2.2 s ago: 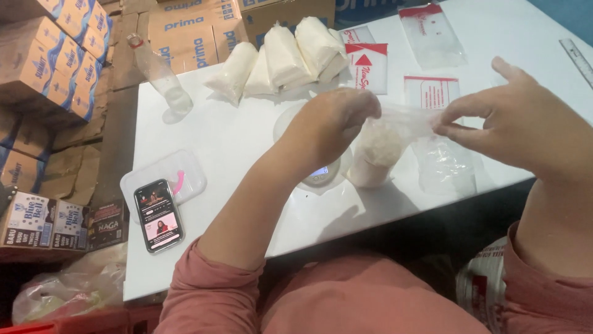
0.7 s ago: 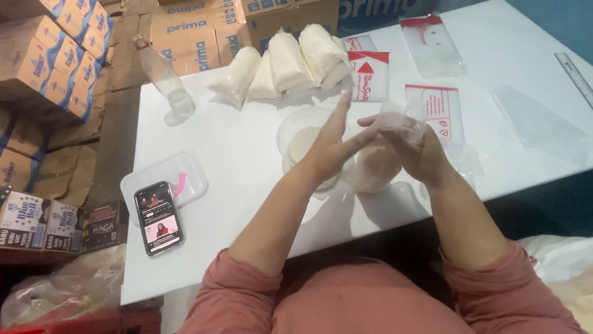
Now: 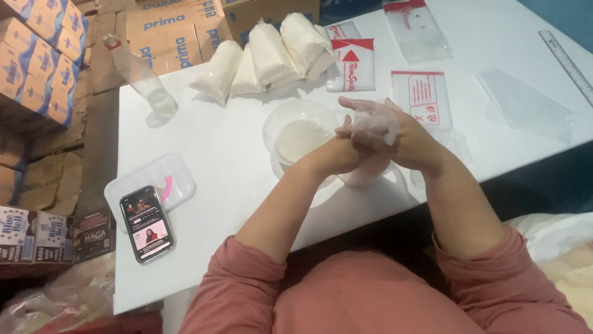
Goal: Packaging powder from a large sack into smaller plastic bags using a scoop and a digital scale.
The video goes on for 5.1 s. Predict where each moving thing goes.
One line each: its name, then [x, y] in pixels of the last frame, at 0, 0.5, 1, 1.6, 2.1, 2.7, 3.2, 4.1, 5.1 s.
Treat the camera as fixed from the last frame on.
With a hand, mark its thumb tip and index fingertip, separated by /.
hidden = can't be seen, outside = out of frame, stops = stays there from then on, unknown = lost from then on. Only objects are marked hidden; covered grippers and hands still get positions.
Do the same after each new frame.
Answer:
clear plastic bag of white powder: [369, 165] [372, 161] [374, 163] [371, 160] [373, 164] [372, 163] [376, 165] [374, 153] [374, 162]
left hand: [385, 148]/[387, 133] [382, 137]/[389, 135] [385, 141]/[394, 136] [382, 132]/[383, 150] [386, 135]/[387, 148] [381, 126]/[385, 135] [382, 143]/[387, 135] [383, 150]/[370, 139] [381, 152]/[366, 157]
right hand: [355, 137]/[340, 134] [397, 111]/[362, 128] [381, 122]/[361, 143] [420, 106]/[405, 128] [394, 140]/[389, 139] [386, 133]/[390, 136] [382, 148]/[385, 145] [377, 145]/[379, 143] [375, 155]/[378, 160]

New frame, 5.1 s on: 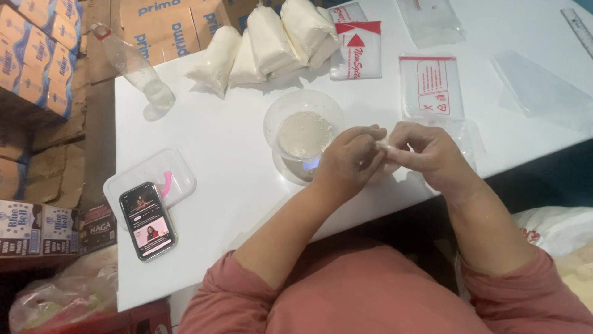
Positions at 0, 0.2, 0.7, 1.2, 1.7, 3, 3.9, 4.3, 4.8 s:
clear plastic bag of white powder: [380, 161] [387, 163] [386, 161] [391, 163] [397, 169] [388, 171] [401, 159] [402, 154] [400, 159]
left hand: [388, 150]/[372, 156] [385, 150]/[375, 155] [379, 147]/[369, 159] [379, 154]/[374, 158] [385, 171]/[401, 155] [396, 150]/[399, 142] [402, 148]/[400, 146] [396, 151]/[398, 144] [395, 149]/[396, 148]
right hand: [382, 154]/[385, 159] [388, 156]/[394, 161] [385, 145]/[386, 157] [394, 162]/[401, 166] [392, 171]/[395, 166] [391, 171]/[395, 167] [406, 152]/[414, 145] [408, 152]/[408, 149] [404, 154]/[406, 155]

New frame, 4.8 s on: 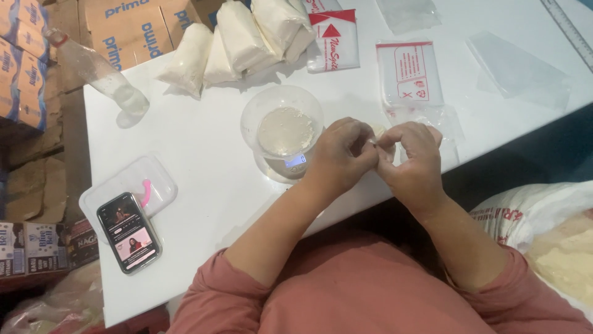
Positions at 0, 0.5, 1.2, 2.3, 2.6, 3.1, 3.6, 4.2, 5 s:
left hand: [370, 139]/[371, 137] [383, 141]/[375, 108] [387, 128]/[394, 142] [370, 115]/[378, 120] [382, 143]/[383, 134] [374, 147]/[384, 140] [378, 143]/[378, 138] [375, 136]/[368, 144] [386, 132]/[385, 121]
right hand: [380, 143]/[382, 144] [390, 136]/[391, 134] [398, 130]/[390, 123] [392, 136]/[392, 148] [380, 123]/[396, 142] [377, 147]/[377, 125] [380, 153]/[384, 146] stops

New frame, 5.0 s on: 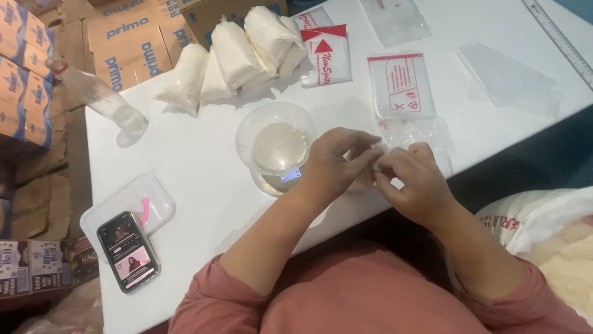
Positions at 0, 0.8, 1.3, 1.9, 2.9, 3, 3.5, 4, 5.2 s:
clear plastic bag of white powder: [371, 169] [377, 166] [380, 163] [363, 167] [362, 170] [363, 169] [360, 174] stops
left hand: [377, 153]/[375, 143] [375, 156]/[374, 155] [375, 160]/[377, 156] [366, 161]/[362, 138] [364, 159]/[353, 109] [363, 160]/[338, 101] [361, 162]/[340, 105] [361, 159]/[328, 111] [356, 164]/[339, 112]
right hand: [373, 173]/[377, 167] [379, 158]/[377, 153] [381, 162]/[381, 150] [373, 161]/[372, 153] [372, 161]/[371, 154] [372, 162]/[372, 156] [369, 161]/[369, 157] [365, 159]/[366, 154] [363, 164]/[364, 167]

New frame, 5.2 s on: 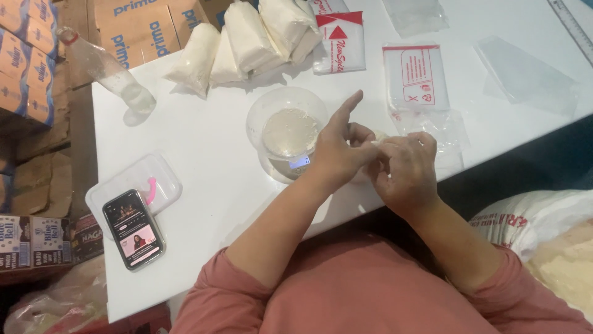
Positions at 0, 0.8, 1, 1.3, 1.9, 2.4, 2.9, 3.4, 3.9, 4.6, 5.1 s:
clear plastic bag of white powder: [372, 160] [378, 156] [386, 161] [384, 157] [386, 161] [387, 159] [385, 159] [380, 156] [389, 158] [388, 151] [381, 142]
left hand: [370, 150]/[355, 97] [380, 149]/[371, 101] [385, 156]/[397, 137] [390, 162]/[390, 149] [395, 164]/[390, 153] [395, 160]/[393, 156] [389, 157]/[383, 150] [391, 150]/[381, 147] [396, 152]/[391, 151] [394, 145]/[388, 147] [394, 166]/[370, 124]
right hand: [377, 150]/[379, 153] [385, 149]/[388, 151] [389, 151]/[391, 153] [391, 153]/[389, 155] [392, 150]/[398, 153] [394, 146]/[402, 150] [390, 153]/[387, 141] [392, 141]/[397, 140] [398, 134]/[409, 148] [407, 124]/[407, 159] [399, 105]/[401, 123]

